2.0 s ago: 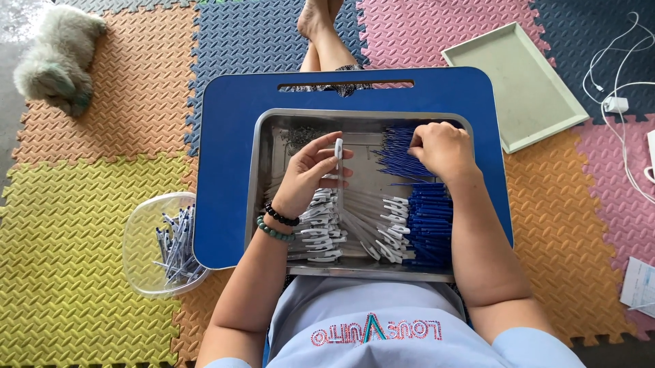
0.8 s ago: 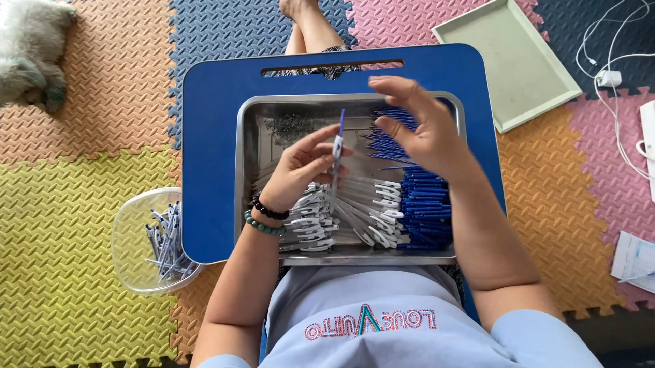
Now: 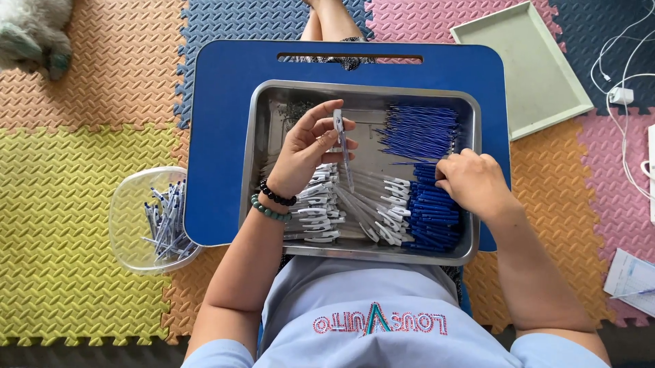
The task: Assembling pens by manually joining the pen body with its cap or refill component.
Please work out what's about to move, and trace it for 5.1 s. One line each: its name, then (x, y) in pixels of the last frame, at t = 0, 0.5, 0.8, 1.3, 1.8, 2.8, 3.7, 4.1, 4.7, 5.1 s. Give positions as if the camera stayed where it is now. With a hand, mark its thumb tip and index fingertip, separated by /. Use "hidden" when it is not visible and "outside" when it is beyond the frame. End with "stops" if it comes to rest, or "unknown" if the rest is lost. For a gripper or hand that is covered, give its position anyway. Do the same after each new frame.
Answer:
clear pen barrel with white clip: (343, 143) (352, 156) (352, 159) (355, 165) (352, 159) (350, 156) (350, 153) (340, 145) (335, 141) (333, 138)
blue pen plunger cap: hidden (369, 115) (367, 121) (370, 122) (366, 125) hidden hidden (346, 108) (330, 104) (325, 100)
left hand: (333, 132)/(336, 100) (348, 145)/(352, 114) (350, 148)/(357, 120) (353, 152)/(362, 130) (349, 147)/(358, 129) (347, 143)/(356, 137) (346, 144)/(355, 140) (336, 133)/(343, 125) (330, 131)/(323, 92) (328, 128)/(321, 93)
right hand: (439, 184)/(446, 180) (383, 115)/(381, 113) (377, 118)/(377, 114) (372, 109)/(371, 98) (369, 117)/(369, 108) (367, 116)/(368, 118) (363, 121)/(363, 122) (362, 120)/(367, 120) (369, 141)/(368, 135) (361, 147)/(362, 142)

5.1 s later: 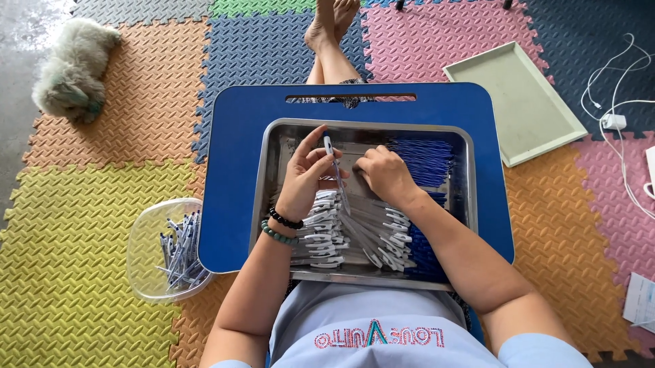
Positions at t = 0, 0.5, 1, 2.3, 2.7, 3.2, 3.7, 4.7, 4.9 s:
clear pen barrel with white clip: (334, 166) (296, 149) hidden hidden hidden hidden hidden hidden hidden
bunch of clear pen barrels with white clips: (380, 234) (380, 234) (380, 234) (395, 237) (395, 240) (401, 245) (407, 232) (407, 212) (381, 198)
left hand: (329, 157)/(322, 126) (290, 145)/(271, 112) (167, 219)/(149, 206) (387, 221)/(401, 212) (386, 221)/(398, 215) (375, 246)/(395, 226) (394, 259)/(409, 207) (397, 239)/(395, 189) (379, 222)/(370, 168)
right hand: (362, 174)/(362, 170) (359, 169)/(363, 172) (360, 165)/(364, 171) (362, 168)/(365, 169) (361, 168)/(365, 169) (369, 167)/(368, 163) (374, 148)/(374, 141) stops

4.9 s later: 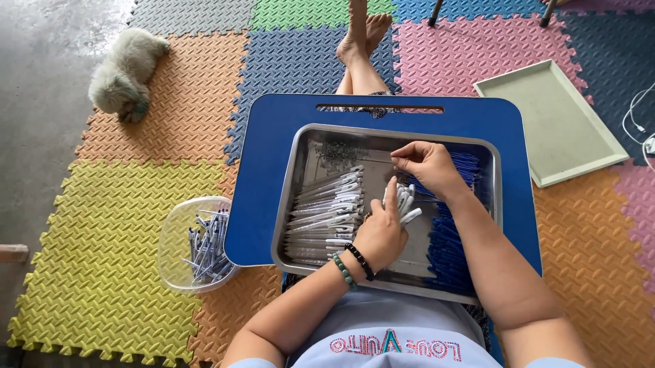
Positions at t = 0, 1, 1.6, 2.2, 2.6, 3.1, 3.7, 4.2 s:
bunch of clear pen barrels with white clips: (399, 208) (396, 229) stops
clear pen barrel with white clip: hidden (359, 159) (372, 174) (363, 171) (346, 153) (359, 161) (352, 157) (352, 158)
blue ink refill: hidden hidden hidden hidden hidden (423, 135) (612, 259) hidden
left hand: (396, 231)/(390, 178) (360, 155)/(368, 148) (373, 175)/(380, 162) (363, 168)/(370, 153) (338, 150)/(343, 133) (356, 161)/(358, 143) (348, 159)/(351, 140) (348, 159)/(351, 141)
right hand: (392, 162)/(394, 154) (389, 152)/(391, 149) (393, 148)/(395, 141) (400, 149)/(398, 142) (443, 165)/(444, 163) (425, 147)/(419, 134) (608, 255)/(594, 256) (476, 320)/(475, 292)

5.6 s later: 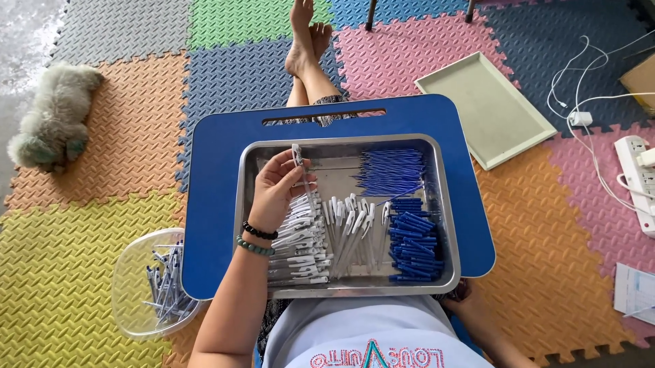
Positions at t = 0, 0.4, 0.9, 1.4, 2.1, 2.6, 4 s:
clear pen barrel with white clip: (301, 169) (302, 166) (303, 166) (300, 170) (309, 184) (332, 196) (338, 204)
blue ink refill: hidden hidden hidden hidden (362, 123) (347, 153) hidden
left hand: (297, 170)/(298, 152) (299, 169)/(299, 150) (300, 171)/(299, 153) (296, 172)/(296, 154) (308, 187)/(303, 162) (331, 204)/(332, 174) (338, 214)/(344, 182)
right hand: (440, 300)/(446, 276) (454, 323)/(444, 287) (491, 290)/(498, 272) (518, 258)/(520, 251) (355, 138)/(354, 117) (346, 149)/(350, 121) outside

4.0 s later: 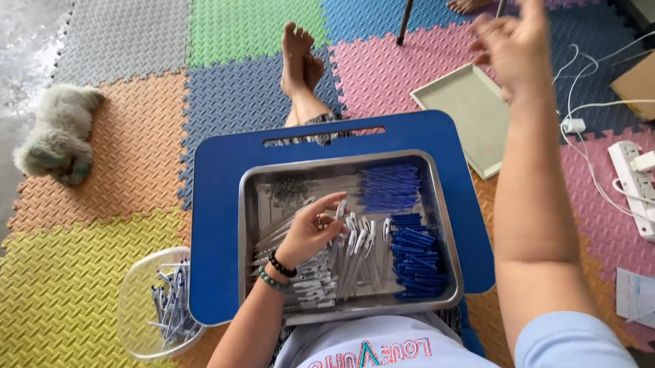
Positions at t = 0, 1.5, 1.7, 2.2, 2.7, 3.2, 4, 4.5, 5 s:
blue pen plunger cap: hidden hidden hidden (509, 86) (346, 194) (347, 187) stops
left hand: (339, 227)/(344, 195) (328, 217)/(327, 186) (328, 218)/(328, 188) (331, 224)/(331, 192) (327, 222)/(324, 191) (331, 230)/(330, 199) (339, 233)/(341, 216) (339, 241)/(344, 214) (336, 226)/(340, 206)
right hand: (478, 23)/outside (407, 228)/(413, 226) (408, 229)/(407, 219) (508, 93)/(504, 82) (341, 202)/(337, 194) (337, 198)/(337, 179) (344, 199)/(346, 178) (347, 208)/(350, 179) (350, 185)/(347, 172)

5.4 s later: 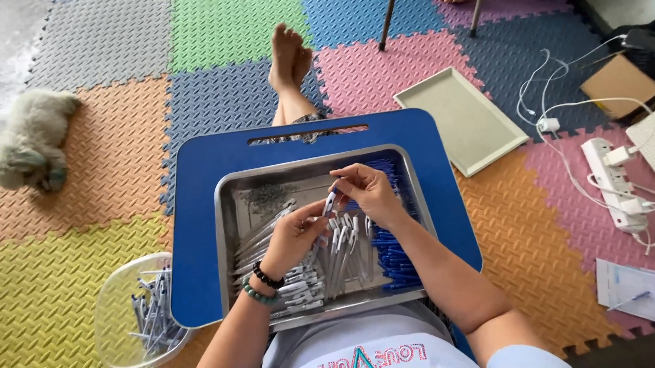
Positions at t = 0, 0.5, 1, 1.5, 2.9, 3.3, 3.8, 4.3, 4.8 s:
left hand: (324, 220)/(326, 200) (320, 226)/(324, 208) (320, 226)/(322, 210) (320, 224)/(322, 209) (326, 228)/(317, 223) (320, 208)/(321, 193) (317, 205)/(317, 195) (320, 208)/(318, 196) (321, 209)/(319, 197)
right hand: (337, 183)/(333, 174) (335, 179)/(329, 183) (328, 182)/(330, 191) (332, 184)/(326, 187) (321, 182)/(313, 173) (328, 176)/(324, 172) (322, 186)/(322, 186) (323, 189)/(322, 192) (322, 187)/(322, 192)

